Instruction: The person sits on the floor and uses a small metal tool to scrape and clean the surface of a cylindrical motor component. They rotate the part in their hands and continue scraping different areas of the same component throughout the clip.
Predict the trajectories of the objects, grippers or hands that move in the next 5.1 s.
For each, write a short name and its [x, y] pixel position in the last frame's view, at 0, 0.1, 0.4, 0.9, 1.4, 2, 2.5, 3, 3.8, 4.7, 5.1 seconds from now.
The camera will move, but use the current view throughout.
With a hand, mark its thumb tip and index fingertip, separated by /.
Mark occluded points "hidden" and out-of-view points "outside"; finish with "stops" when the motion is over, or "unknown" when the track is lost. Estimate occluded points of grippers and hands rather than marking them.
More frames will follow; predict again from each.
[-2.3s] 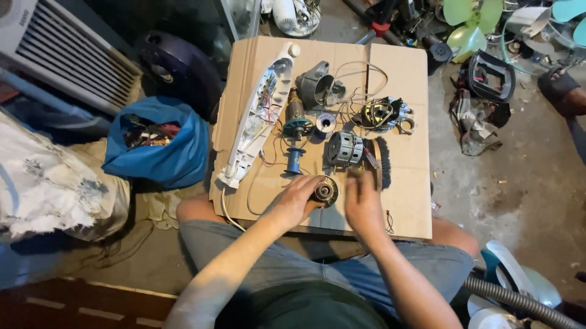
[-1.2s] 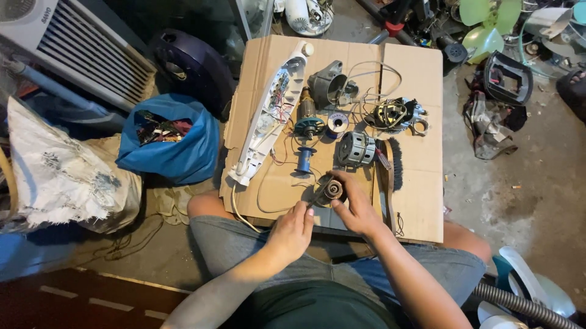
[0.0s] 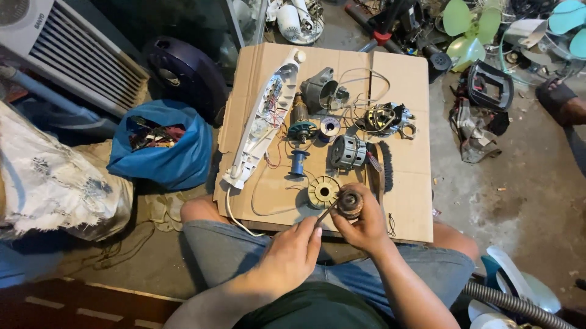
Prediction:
cylindrical motor armature: [350, 203] [343, 209] [349, 204] [341, 209] [337, 214] [348, 204] [351, 205] [350, 205] [353, 200] [339, 212] [356, 204]
left hand: [319, 232]/[319, 228] [321, 229]/[317, 225] [319, 229]/[316, 230] [314, 222]/[309, 229] [315, 222]/[311, 234] [320, 222]/[314, 236] [325, 232]/[331, 228] [316, 226]/[328, 224] [322, 223]/[328, 240] [320, 219]/[321, 235] [322, 218]/[324, 237]
right hand: [334, 210]/[343, 190] [329, 219]/[340, 195] [335, 213]/[355, 192] [327, 225]/[348, 198] [325, 234]/[344, 208] [339, 221]/[357, 200] [340, 218]/[352, 202] [362, 220]/[347, 190] [353, 208]/[362, 195] [333, 218]/[346, 205] [346, 197]/[354, 195]

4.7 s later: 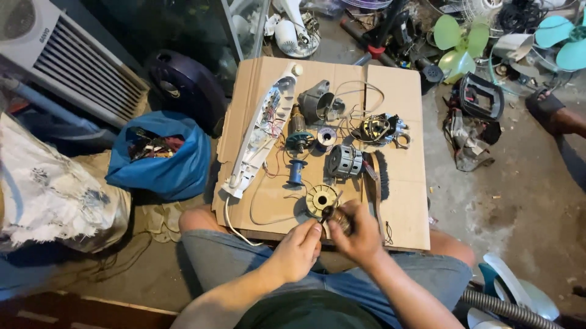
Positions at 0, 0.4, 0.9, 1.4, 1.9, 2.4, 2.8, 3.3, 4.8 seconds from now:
cylindrical motor armature: [337, 218] [354, 210] [355, 212] [355, 217] [356, 217] [349, 219] [378, 196] [384, 216] [324, 215]
left hand: [319, 225]/[319, 241] [321, 224]/[323, 243] [320, 224]/[321, 241] [316, 228]/[320, 248] [318, 231]/[319, 250] [320, 230]/[320, 249] [316, 231]/[321, 250] [319, 234]/[322, 247] [336, 231]/[326, 206]
right hand: [332, 224]/[344, 211] [344, 203]/[352, 201] [344, 209]/[351, 206] [346, 212]/[350, 207] [344, 214]/[349, 205] [339, 216]/[346, 209] [392, 182]/[373, 188] [398, 209]/[374, 207] [341, 233]/[334, 217]

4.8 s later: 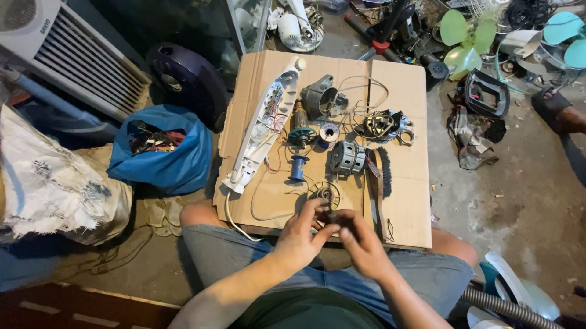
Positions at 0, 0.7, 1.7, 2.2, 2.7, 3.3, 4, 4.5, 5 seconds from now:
cylindrical motor armature: [324, 212] [329, 193] [333, 185] [332, 182] [335, 181] [335, 178] [334, 181] [324, 193] [326, 192]
thin metal file with dark handle: [335, 218] [363, 208] [347, 199] [366, 215] [345, 191] [349, 185] [354, 193] [350, 205] [338, 204]
left hand: [337, 228]/[327, 204] [342, 202]/[335, 184] [344, 198]/[336, 181] [341, 193]/[338, 180] [345, 193]/[339, 181] [345, 185]/[338, 182] [345, 193]/[336, 183] [339, 215]/[325, 184] [328, 200]/[327, 185]
right hand: [342, 230]/[335, 214] [368, 223]/[363, 214] [350, 205]/[343, 204] [367, 206]/[366, 195] [347, 194]/[354, 190] [353, 188]/[359, 188] [356, 196]/[363, 196] [353, 212]/[347, 196] [340, 208]/[337, 198]

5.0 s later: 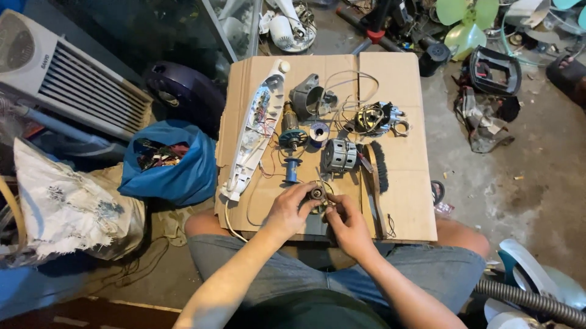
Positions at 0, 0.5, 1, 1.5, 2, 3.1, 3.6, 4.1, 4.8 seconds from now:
thin metal file with dark handle: [329, 205] [328, 214] [328, 215] [324, 215] [327, 209] [326, 212] [328, 217] [325, 206] [325, 207]
right hand: [331, 209]/[327, 198] [332, 214]/[330, 203] [332, 210]/[328, 202] [327, 214]/[326, 206] [331, 215]/[327, 207] [329, 212]/[325, 204] [336, 218]/[332, 210] [333, 209]/[330, 201] [332, 210]/[329, 200]

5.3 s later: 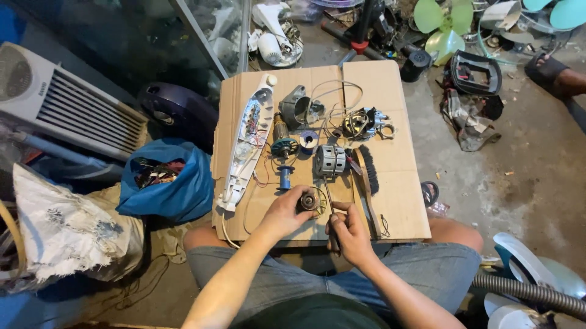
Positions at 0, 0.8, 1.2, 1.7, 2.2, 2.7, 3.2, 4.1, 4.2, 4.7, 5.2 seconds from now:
thin metal file with dark handle: [331, 213] [321, 223] [325, 221] [318, 220] [314, 216] [316, 212] [316, 205] [319, 211] [320, 216] [317, 207] [318, 208]
left hand: [313, 216]/[312, 191] [309, 208]/[298, 187] [315, 211]/[310, 186] stops
right hand: [336, 218]/[332, 208] [323, 223]/[319, 212] [330, 224]/[324, 214] [317, 222]/[318, 215] [313, 211]/[316, 205] [318, 216]/[320, 206] [318, 212]/[319, 204] [322, 215]/[320, 208] [324, 218]/[322, 209] [321, 212]/[318, 204] [324, 212]/[323, 202]

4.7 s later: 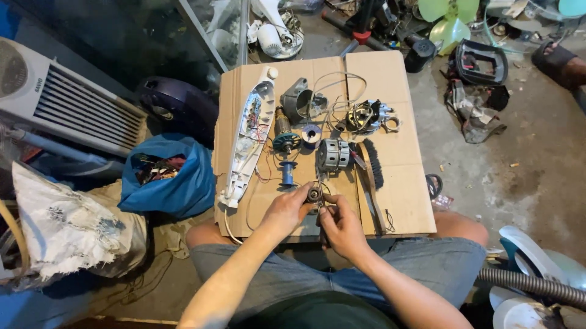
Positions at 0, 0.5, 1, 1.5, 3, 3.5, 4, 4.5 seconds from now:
thin metal file with dark handle: [321, 206] [322, 207] [321, 205] [323, 211] [330, 219] [328, 217] [327, 211] [340, 207]
right hand: [325, 211]/[322, 202] [328, 210]/[327, 200] [322, 209]/[322, 200] [325, 214]/[324, 205] [328, 234]/[330, 221] [324, 233]/[326, 225] [321, 224]/[325, 214] [337, 212]/[335, 203]

